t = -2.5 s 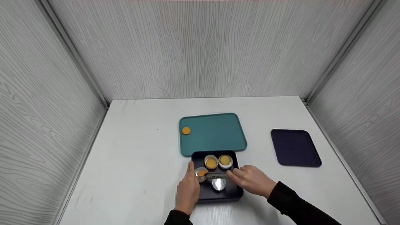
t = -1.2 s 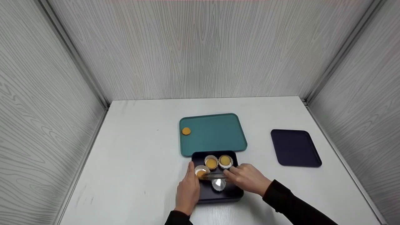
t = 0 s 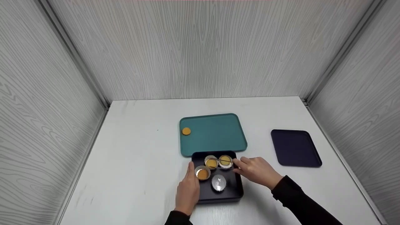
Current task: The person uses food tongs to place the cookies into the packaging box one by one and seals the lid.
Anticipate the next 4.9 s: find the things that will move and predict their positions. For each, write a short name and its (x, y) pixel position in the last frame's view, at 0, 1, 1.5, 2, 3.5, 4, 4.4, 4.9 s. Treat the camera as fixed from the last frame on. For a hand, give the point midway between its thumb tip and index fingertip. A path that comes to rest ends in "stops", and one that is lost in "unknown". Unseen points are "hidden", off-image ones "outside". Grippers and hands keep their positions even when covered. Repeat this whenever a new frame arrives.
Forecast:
metal food tongs: (227, 164) (226, 151) (223, 144) (219, 139) (204, 136) (202, 136) (203, 136) (207, 135)
right hand: (231, 163) (228, 151) (223, 144) (217, 138) (205, 133) (201, 134) (203, 133) (208, 132)

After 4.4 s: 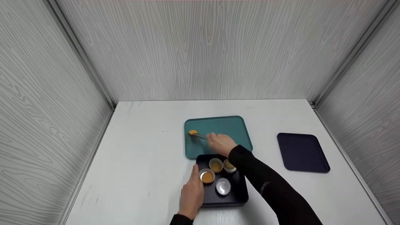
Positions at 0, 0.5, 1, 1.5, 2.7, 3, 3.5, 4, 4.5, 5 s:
metal food tongs: (208, 138) (212, 138) (217, 138) (222, 140) (231, 143) (234, 145) (237, 144) (239, 144) (242, 146) (245, 153)
round orange cookie: (193, 132) (197, 131) (201, 133) (205, 133) (212, 135) (214, 137) (217, 135) (218, 134) (220, 136) (222, 142)
right hand: (208, 136) (213, 135) (218, 135) (223, 137) (234, 141) (236, 143) (240, 143) (243, 143) (247, 145) (249, 153)

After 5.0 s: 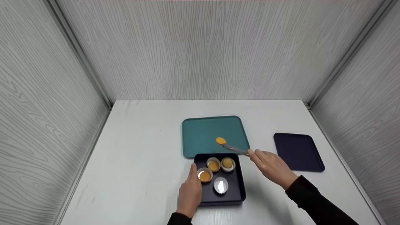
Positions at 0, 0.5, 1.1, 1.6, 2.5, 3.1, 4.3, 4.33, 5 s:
metal food tongs: (243, 152) (246, 160) (247, 172) (247, 182) (244, 186) (243, 184) (247, 180) (247, 180) (249, 174)
round orange cookie: (221, 141) (222, 148) (222, 160) (222, 173) (221, 180) (220, 179) (224, 179) stops
right hand: (247, 152) (250, 159) (251, 171) (252, 181) (247, 184) (245, 182) (248, 179) (248, 178) (251, 173)

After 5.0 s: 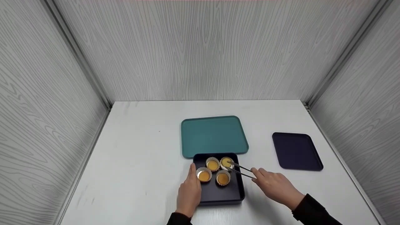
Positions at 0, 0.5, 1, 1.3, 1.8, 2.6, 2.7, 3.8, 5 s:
metal food tongs: (248, 173) (252, 167) (258, 164) (261, 163) (266, 163) (267, 168) (267, 169) (264, 173) (263, 175)
right hand: (250, 172) (253, 167) (259, 163) (262, 163) (266, 164) (268, 171) (267, 172) (264, 177) (270, 167)

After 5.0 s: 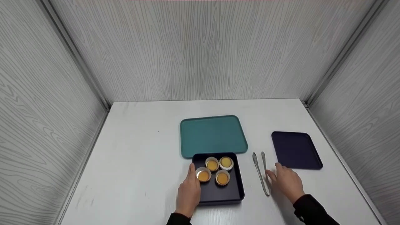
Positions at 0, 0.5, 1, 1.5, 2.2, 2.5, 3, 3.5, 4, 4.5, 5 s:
dark navy box lid: (296, 150) (296, 150) (296, 150) (296, 149) (295, 150) (293, 147) (284, 140) (270, 137) (255, 143) (239, 150) (236, 155)
left hand: (192, 166) (192, 167) (192, 166) (192, 166) (192, 166) (192, 167) (192, 166) (192, 165) (193, 157) (207, 151) (205, 153)
right hand: (270, 166) (275, 160) (287, 159) (294, 162) (290, 162) (289, 156) (284, 145) (273, 144) (260, 148) (247, 154) (241, 157)

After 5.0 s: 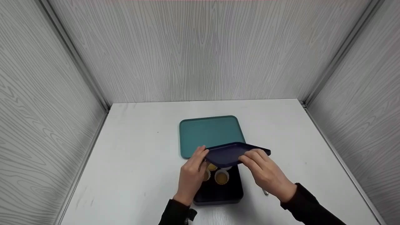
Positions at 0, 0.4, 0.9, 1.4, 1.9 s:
right hand: (240, 157) (239, 152) (251, 140) (251, 142) unknown

